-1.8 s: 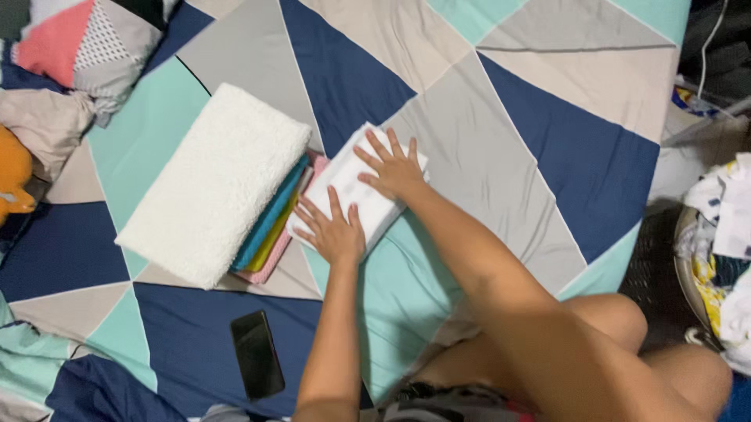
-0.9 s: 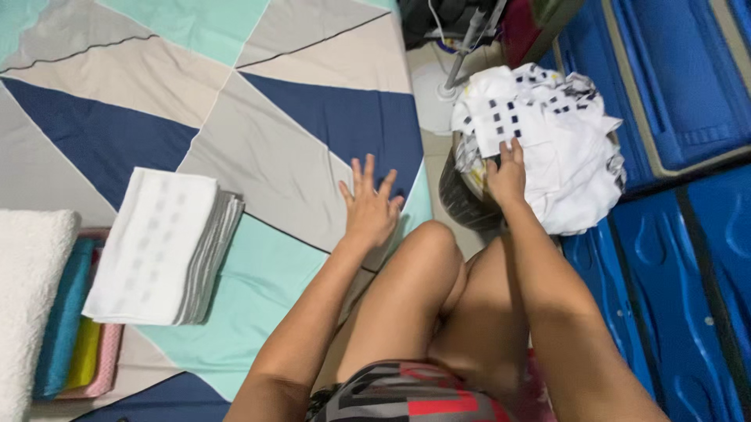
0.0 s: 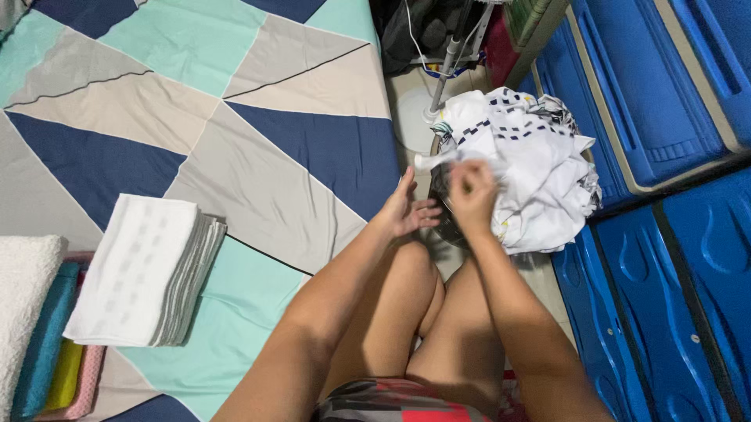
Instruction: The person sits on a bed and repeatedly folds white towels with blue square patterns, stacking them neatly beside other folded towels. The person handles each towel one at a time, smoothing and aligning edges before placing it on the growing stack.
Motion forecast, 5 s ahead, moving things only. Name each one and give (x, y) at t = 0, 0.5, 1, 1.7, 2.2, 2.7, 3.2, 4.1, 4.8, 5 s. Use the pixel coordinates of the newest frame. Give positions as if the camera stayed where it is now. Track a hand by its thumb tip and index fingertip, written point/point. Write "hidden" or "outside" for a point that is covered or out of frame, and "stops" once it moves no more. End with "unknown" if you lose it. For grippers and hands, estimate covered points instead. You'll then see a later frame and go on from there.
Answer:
white towel with blue squares: (472, 155) (455, 192) (305, 210) (299, 201) (315, 198) (247, 117) (305, 198) (302, 177) (297, 185) (294, 185)
left hand: (415, 184)/(420, 188) (414, 191)/(422, 167) (293, 176)/(311, 160) (273, 214)/(267, 206) (272, 156)/(275, 155) (222, 157)/(208, 142) (294, 283)/(299, 280) (292, 220)/(287, 204) (305, 260)/(284, 238) (295, 252)/(296, 244)
right hand: (455, 175)/(453, 171) (532, 192)/(553, 181) (346, 210)/(331, 200) (337, 188)/(338, 183) (319, 140)/(316, 139) (350, 118)/(344, 105) (393, 232)/(387, 224) (371, 194)/(367, 178) (376, 210)/(366, 193) (374, 208)/(364, 199)

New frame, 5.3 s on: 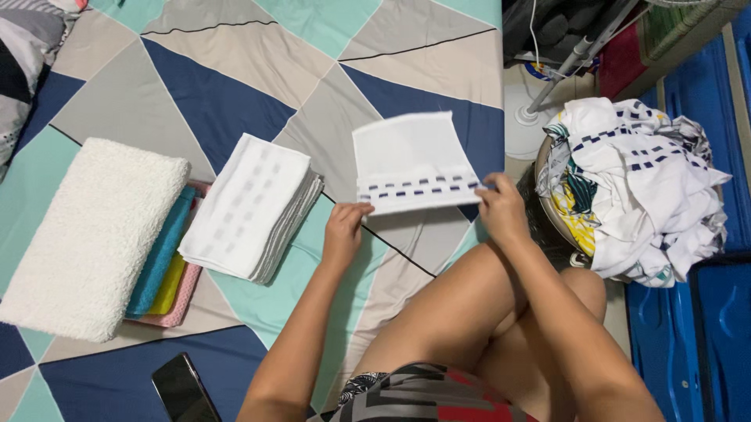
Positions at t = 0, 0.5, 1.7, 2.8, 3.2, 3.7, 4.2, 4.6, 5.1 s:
white towel with blue squares: (413, 164) (413, 186) (324, 169) (257, 185) (245, 207) stops
white towel with blue squares: hidden hidden hidden hidden (636, 182) (650, 192) (605, 176) (464, 211) (423, 193)
left hand: (359, 221)/(369, 211) (350, 185)/(355, 177) (303, 210)/(295, 170) (273, 210)/(246, 197) (371, 201)/(350, 171) (504, 221)/(504, 183) (480, 166)/(503, 182) (441, 185)/(463, 190) (378, 161)/(382, 166)
right hand: (484, 203)/(477, 193) (466, 167)/(465, 159) (389, 146)/(363, 128) (277, 183)/(266, 158) (442, 170)/(451, 145) (606, 220)/(627, 210) (529, 195)/(533, 181) (519, 179)/(502, 189) (454, 148)/(456, 148)

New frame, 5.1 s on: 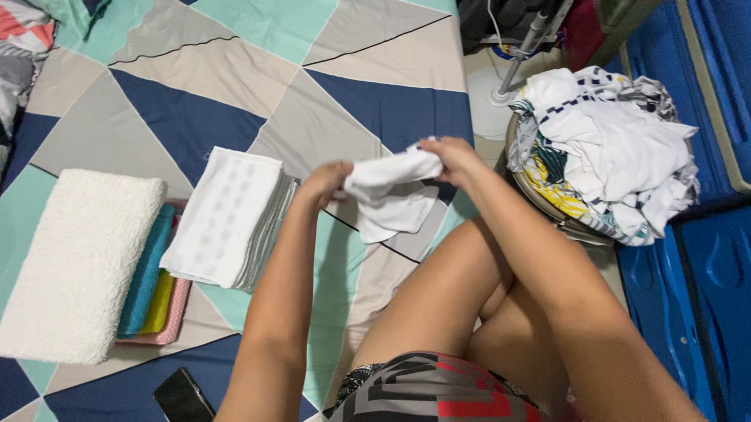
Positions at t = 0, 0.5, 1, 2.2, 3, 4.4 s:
white towel with blue squares: (393, 188) (369, 25) (394, 160) (397, 160) (394, 165) (223, 204)
left hand: (352, 164)/(358, 169) (306, 54)/(310, 49) (359, 234)/(364, 224) (359, 227)/(355, 217) (345, 169)/(324, 155) (234, 245)/(190, 239)
right hand: (423, 143)/(425, 144) (418, 34)/(445, 33) (431, 197)/(443, 195) (460, 192)/(454, 188) (431, 146)/(450, 128) (270, 173)/(254, 150)

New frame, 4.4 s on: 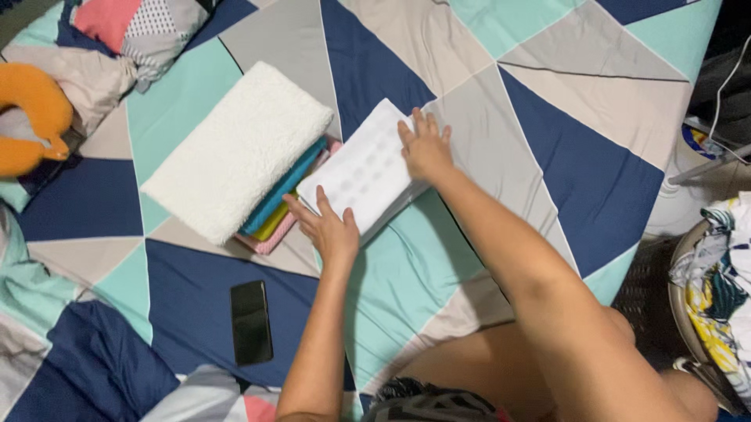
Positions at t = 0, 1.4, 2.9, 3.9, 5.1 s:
white towel with blue squares: hidden outside (518, 250) (556, 139) (521, 208)
left hand: (348, 209)/(314, 186) (691, 320)/(721, 279) (513, 256)/(501, 241) (489, 175)/(489, 157) (477, 198)/(487, 201)
right hand: (406, 153)/(402, 124) (723, 328)/(747, 330) (543, 264)/(557, 252) (605, 198)/(590, 189) (576, 234)/(564, 223)

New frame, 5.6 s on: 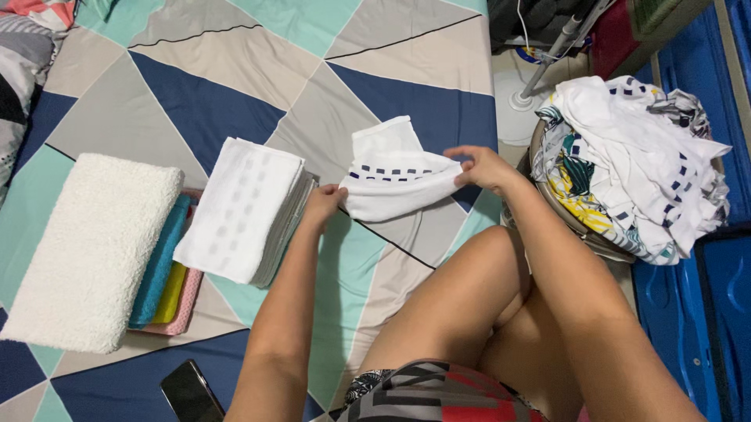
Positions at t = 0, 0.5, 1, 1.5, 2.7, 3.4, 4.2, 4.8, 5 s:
white towel with blue squares: (397, 176) (383, 82) (409, 161) (417, 187) (407, 167) (230, 202) (254, 200) (241, 214) (241, 214)
left hand: (344, 190)/(346, 191) (312, 57)/(296, 54) (359, 221)/(358, 208) (360, 254)/(358, 250) (376, 189)/(379, 161) (234, 251)/(193, 238) (271, 214)/(237, 207) (423, 196)/(408, 164) (482, 210)/(476, 177)
right hand: (457, 185)/(443, 156) (466, 38)/(463, 27) (474, 200)/(470, 186) (497, 219)/(495, 216) (451, 160)/(438, 149) (288, 162)/(257, 148) (253, 191)/(244, 166) (497, 177)/(508, 147) (569, 195)/(584, 173)

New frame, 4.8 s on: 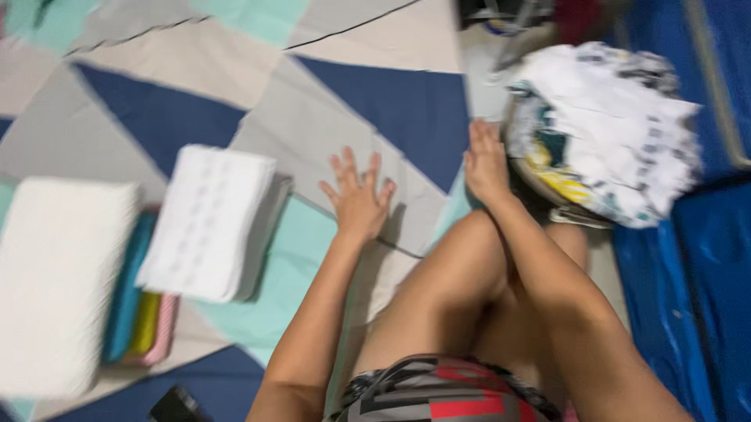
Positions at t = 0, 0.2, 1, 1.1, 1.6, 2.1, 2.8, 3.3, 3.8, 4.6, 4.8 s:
white towel with blue squares: hidden (591, 156) (511, 118) (433, 152) (386, 193) (384, 165) (388, 174) (375, 202) (373, 152) (383, 144) (385, 144)
left hand: (393, 185)/(374, 155) (455, 193)/(444, 160) (478, 187)/(450, 148) (417, 170)/(409, 163) (349, 207)/(344, 186) (357, 206)/(354, 199) (301, 165)/(286, 155) (322, 201)/(318, 187) (291, 106)/(284, 113) (340, 205)/(330, 192) (342, 200)/(334, 191)
right hand: (467, 155)/(474, 124) (540, 164)/(552, 140) (470, 197)/(462, 184) (441, 215)/(430, 205) (425, 225)/(428, 194) (411, 169)/(408, 156) (443, 159)/(425, 139) (413, 194)/(413, 180) (400, 70)/(393, 62) (428, 174)/(434, 159) (434, 160)/(433, 152)

